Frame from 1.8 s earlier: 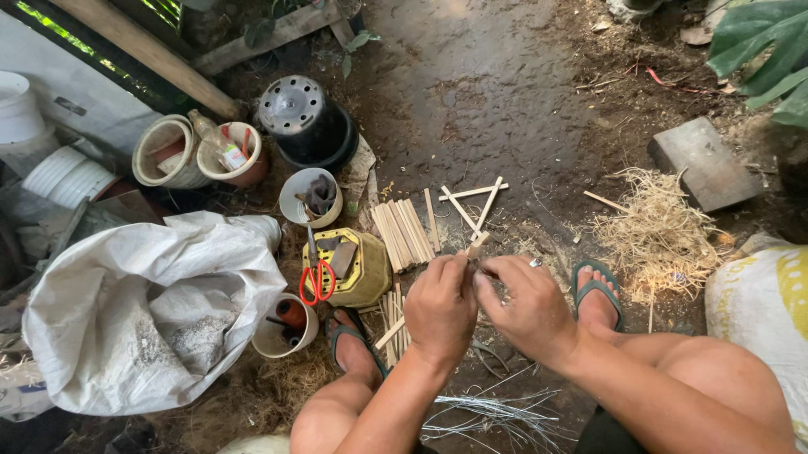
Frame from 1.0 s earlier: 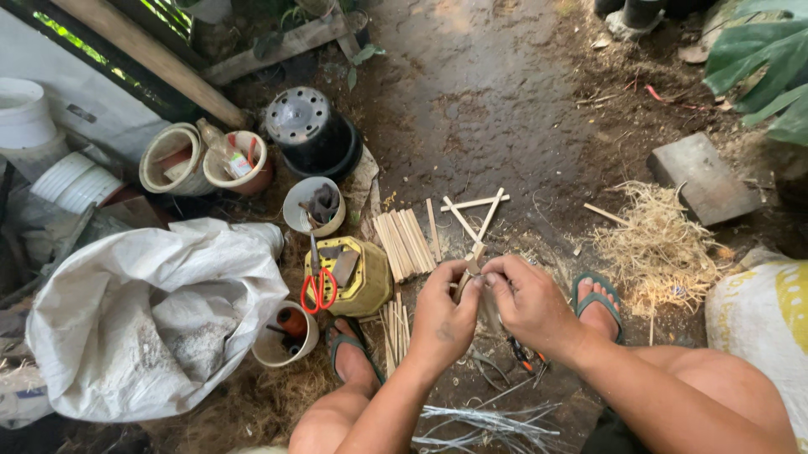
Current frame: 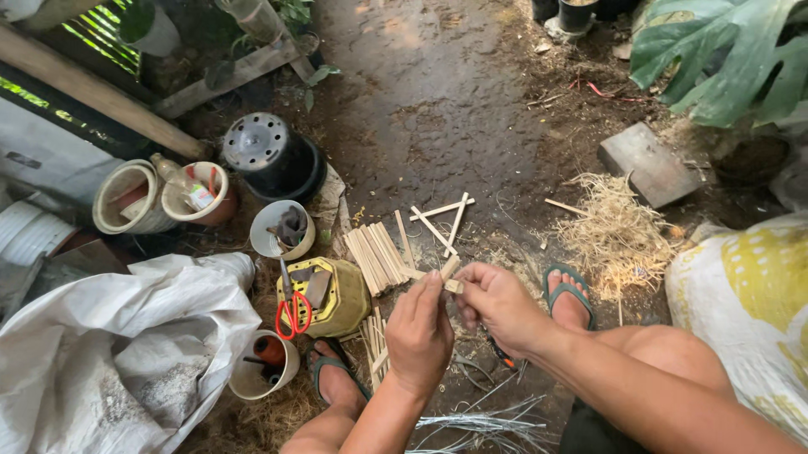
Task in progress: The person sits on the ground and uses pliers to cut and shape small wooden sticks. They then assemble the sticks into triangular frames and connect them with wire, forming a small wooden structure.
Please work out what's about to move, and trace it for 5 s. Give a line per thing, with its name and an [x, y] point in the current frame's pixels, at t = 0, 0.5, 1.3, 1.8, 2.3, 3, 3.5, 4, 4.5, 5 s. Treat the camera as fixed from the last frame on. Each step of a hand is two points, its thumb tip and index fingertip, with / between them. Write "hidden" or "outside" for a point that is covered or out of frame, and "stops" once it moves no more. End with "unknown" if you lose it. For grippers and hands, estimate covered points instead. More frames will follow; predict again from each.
pair of crossed wooden sticks tied with wire: [448, 276] [449, 286] [442, 280] [433, 264] [357, 282] [336, 266] [373, 280] [392, 290] [387, 304] [406, 319]
gray metal pliers: [468, 368] [468, 368] [468, 368] [468, 368] [469, 375] [458, 312] [439, 342] [447, 332] [458, 338] [472, 359]
left hand: [436, 295]/[436, 272] [442, 295]/[444, 287] [440, 293]/[437, 271] [429, 278]/[426, 265] [344, 286]/[349, 282] [337, 284]/[333, 258] [366, 289]/[369, 267] [385, 303]/[389, 276] [392, 327]/[397, 289] [417, 341]/[422, 311]
right hand: [453, 283]/[453, 288] [470, 308]/[459, 295] [472, 291]/[462, 290] [467, 295]/[457, 267] [467, 391]/[479, 371] [451, 331]/[447, 326] [453, 385]/[420, 367] [472, 371]/[457, 379] [483, 375]/[435, 355] [507, 397]/[458, 382]

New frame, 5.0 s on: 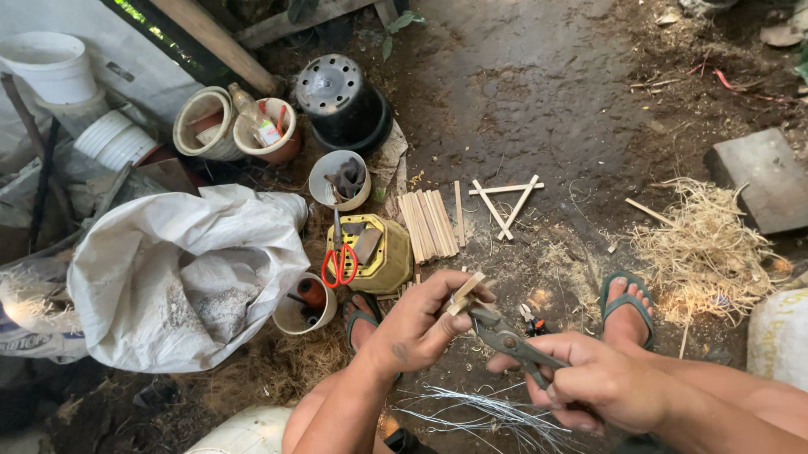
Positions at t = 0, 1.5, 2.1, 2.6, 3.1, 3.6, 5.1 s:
pair of crossed wooden sticks tied with wire: [465, 294] [456, 279] [481, 300] [485, 299] [458, 254] [472, 262] [463, 251]
gray metal pliers: [518, 348] [512, 315] [555, 259] [544, 260] [570, 272] [516, 324] [513, 273]
left hand: [473, 318]/[481, 289] [457, 273]/[477, 263] [469, 284]/[498, 284] [473, 287]/[501, 286] [452, 267]/[474, 249] [472, 277]/[490, 260] [462, 256]/[471, 250]
right hand: [554, 396]/[501, 368] [538, 358]/[491, 333] [566, 297]/[545, 255] [571, 300]/[541, 255] [580, 306]/[548, 283] [548, 362]/[508, 351] [565, 303]/[517, 248]

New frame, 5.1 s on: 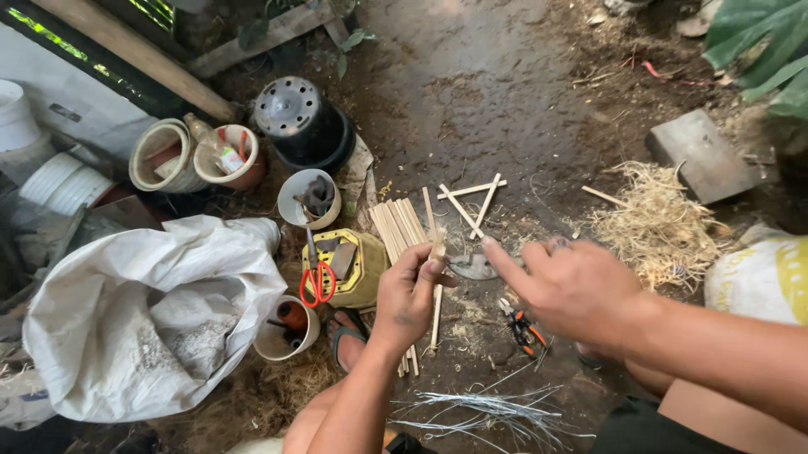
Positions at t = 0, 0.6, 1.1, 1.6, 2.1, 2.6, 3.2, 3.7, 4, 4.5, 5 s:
pair of crossed wooden sticks tied with wire: [438, 253] [397, 259] [420, 263] [417, 271] [401, 252] [434, 271] [445, 276] [435, 256] [433, 267] [410, 261] [427, 268]
gray metal pliers: [484, 267] [471, 324] [476, 322] [483, 336] [492, 322] [486, 322] [495, 320] [473, 276] [457, 276] [494, 313] [480, 311]
left hand: [438, 258]/[446, 252] [393, 274]/[410, 248] [416, 280]/[439, 259] [410, 285]/[430, 257] [399, 268]/[416, 245] [431, 282]/[446, 272] [442, 285]/[446, 270] [431, 265]/[442, 263] [430, 263]/[443, 275] [404, 279]/[426, 257] [424, 280]/[439, 268]
right hand: [538, 291]/[487, 244] [504, 358]/[461, 341] [514, 357]/[452, 332] [531, 374]/[446, 341] [521, 350]/[472, 316] [523, 353]/[474, 326] [524, 347]/[515, 356] [528, 302]/[479, 253] [499, 283]/[453, 250] [523, 354]/[475, 313] [511, 339]/[459, 299]

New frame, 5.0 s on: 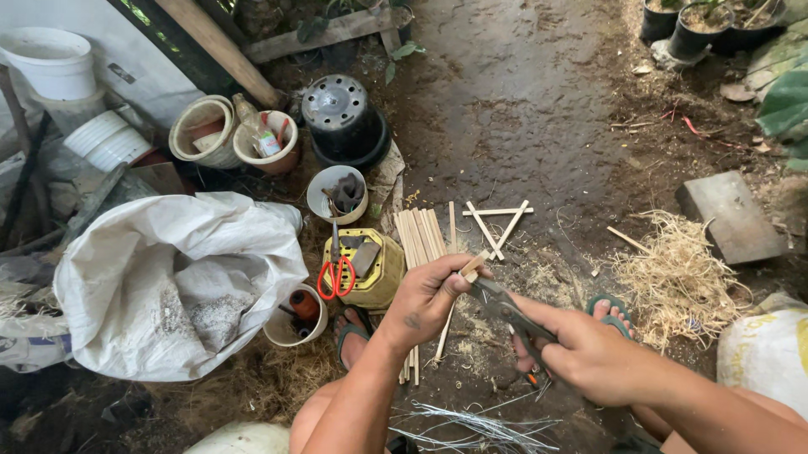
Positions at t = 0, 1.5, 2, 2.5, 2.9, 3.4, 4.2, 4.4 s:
pair of crossed wooden sticks tied with wire: [472, 267] [477, 264] [475, 263] [487, 274] [502, 280] [490, 262] [482, 265] [485, 268]
gray metal pliers: [514, 318] [536, 335] [530, 337] [529, 331] [539, 318] [532, 285] [525, 331] [529, 327]
left hand: [470, 278]/[483, 270] [468, 277]/[488, 262] [466, 275]/[486, 263] [480, 283]/[497, 275] [497, 289]/[504, 276] [485, 269]/[494, 271] [474, 276]/[498, 271] [476, 276]/[500, 273]
right hand: [541, 349]/[492, 304] [574, 384]/[508, 326] [569, 385]/[505, 335] [564, 374]/[504, 336] [578, 362]/[542, 316] [603, 354]/[550, 264] [556, 372]/[490, 326] [563, 369]/[501, 323]

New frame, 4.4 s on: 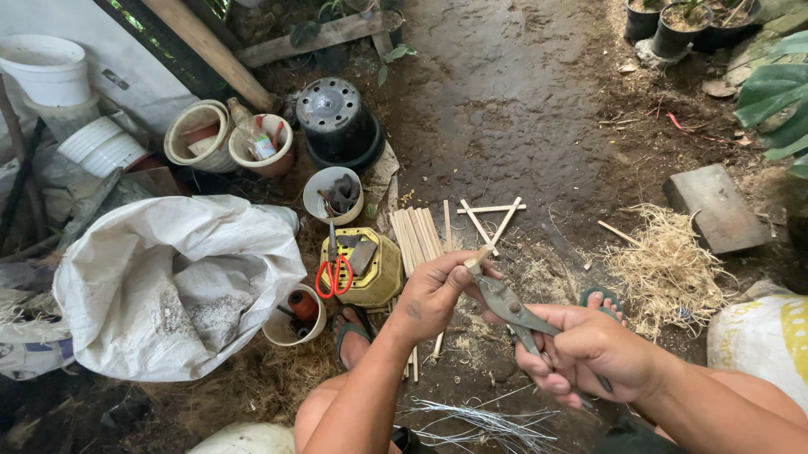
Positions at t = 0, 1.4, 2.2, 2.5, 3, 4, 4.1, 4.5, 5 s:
pair of crossed wooden sticks tied with wire: [477, 261] [464, 260] [467, 262] [466, 266] [433, 250] [439, 253] [435, 251] [439, 260] [448, 261]
gray metal pliers: [521, 318] [531, 291] [523, 294] [521, 294] [569, 259] [550, 253] [593, 256] [572, 261] [573, 242]
left hand: [468, 269]/[492, 266] [448, 245]/[469, 238] [449, 248]/[470, 248] [450, 251]/[470, 250] [390, 232]/[412, 229] [395, 239]/[416, 235] [394, 238]/[414, 231] [379, 235]/[437, 233] [393, 239]/[453, 228]
right hand: [555, 357]/[494, 315] [518, 317]/[516, 312] [512, 314]/[518, 316] [515, 311]/[524, 314] [541, 264]/[541, 258] [533, 277]/[541, 265] [548, 275]/[557, 257] [540, 281]/[542, 277] [542, 268]/[546, 263]

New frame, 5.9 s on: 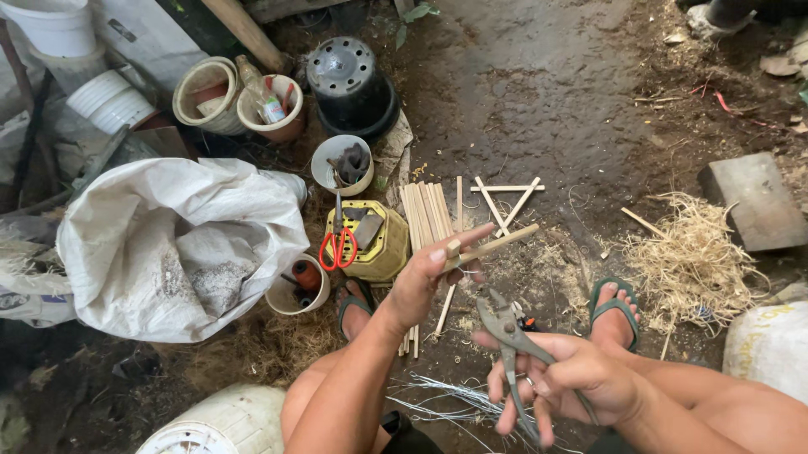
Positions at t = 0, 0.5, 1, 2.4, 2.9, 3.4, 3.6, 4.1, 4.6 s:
pair of crossed wooden sticks tied with wire: [472, 253] [493, 269] [496, 269] [493, 266] [486, 250] [470, 243] [478, 266] [484, 274] [490, 258]
gray metal pliers: [514, 339] [516, 323] [522, 329] [518, 321] [515, 296] [526, 308] [517, 339] [519, 329] [519, 303]
left hand: [443, 255]/[490, 228] [472, 257]/[508, 249] [484, 268]/[507, 257] [474, 258]/[504, 265] [477, 251]/[473, 290] [460, 243]/[477, 260] [454, 246]/[494, 265] [469, 255]/[504, 282] [483, 255]/[473, 292]
right hand: [538, 383]/[480, 340] [535, 362]/[505, 314] [542, 366]/[506, 343] [533, 359]/[510, 347] [537, 321]/[520, 274] [532, 349]/[513, 310] [547, 384]/[484, 338] [548, 372]/[485, 332] [541, 336]/[520, 278]

